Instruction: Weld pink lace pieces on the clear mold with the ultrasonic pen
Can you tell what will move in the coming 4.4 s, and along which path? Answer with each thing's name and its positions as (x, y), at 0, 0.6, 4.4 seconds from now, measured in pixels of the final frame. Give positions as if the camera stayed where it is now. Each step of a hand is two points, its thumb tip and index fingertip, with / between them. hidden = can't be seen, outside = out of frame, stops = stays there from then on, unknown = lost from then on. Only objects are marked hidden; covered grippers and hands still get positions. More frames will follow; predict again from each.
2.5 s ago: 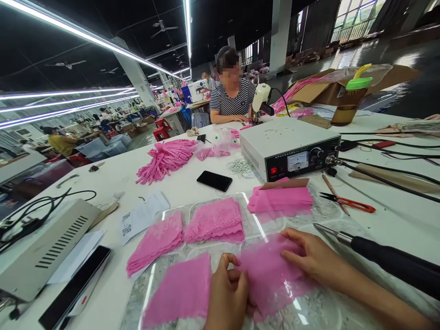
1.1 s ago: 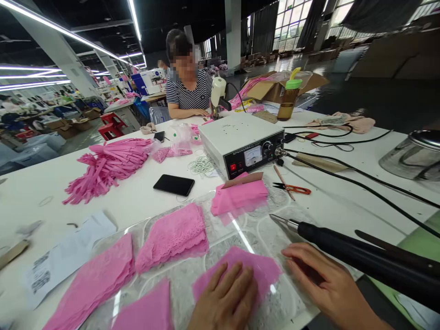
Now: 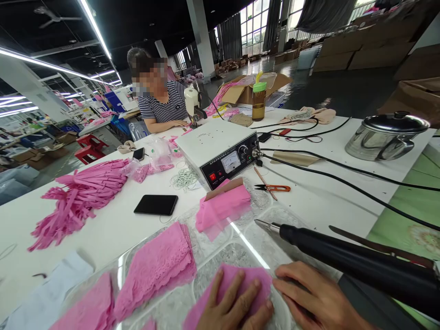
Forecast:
black ultrasonic welding pen: (349, 259) (349, 259) (357, 267)
sheer pink fabric piece: (230, 298) (229, 298) (246, 311)
left hand: (258, 320)/(268, 304) (259, 323)/(275, 312) (268, 273)/(273, 278)
right hand: (292, 289)/(275, 286) (290, 288)/(269, 281) (370, 266)/(338, 246)

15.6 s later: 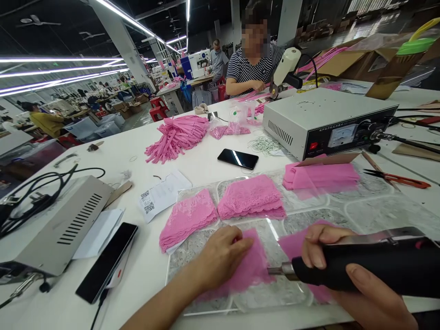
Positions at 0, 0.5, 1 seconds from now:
left hand: (248, 248)/(251, 247) (248, 235)/(247, 239) (249, 251)/(255, 247)

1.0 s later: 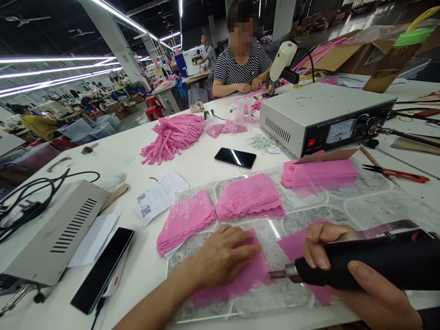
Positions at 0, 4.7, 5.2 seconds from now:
black ultrasonic welding pen: (364, 266) hidden (222, 299)
sheer pink fabric piece: (234, 271) (217, 276) (217, 276)
left hand: (249, 254)/(255, 250) (183, 302)/(203, 284) (184, 305)/(205, 287)

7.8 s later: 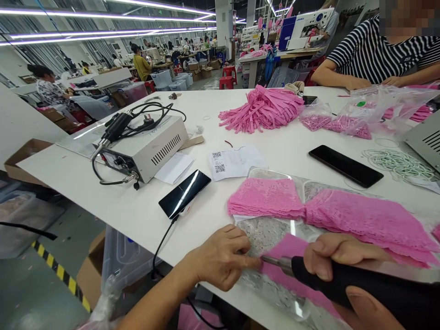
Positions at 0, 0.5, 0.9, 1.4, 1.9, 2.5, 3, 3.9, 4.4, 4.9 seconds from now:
black ultrasonic welding pen: (357, 285) (362, 288) outside outside hidden hidden hidden hidden hidden hidden
sheer pink fabric piece: (299, 266) (299, 266) (318, 273) (325, 269) (318, 265) stops
left hand: (242, 264)/(260, 267) (242, 266)/(259, 266) (253, 261)/(277, 262) (311, 272)/(317, 267) (358, 298)/(370, 277) (353, 298)/(370, 281) (364, 305)/(369, 281) (356, 299)/(368, 281) (358, 300)/(371, 284) (359, 302)/(368, 287)
right hand: (343, 279)/(342, 265) (337, 278)/(346, 276) (430, 246)/(432, 244) outside outside outside outside outside outside outside

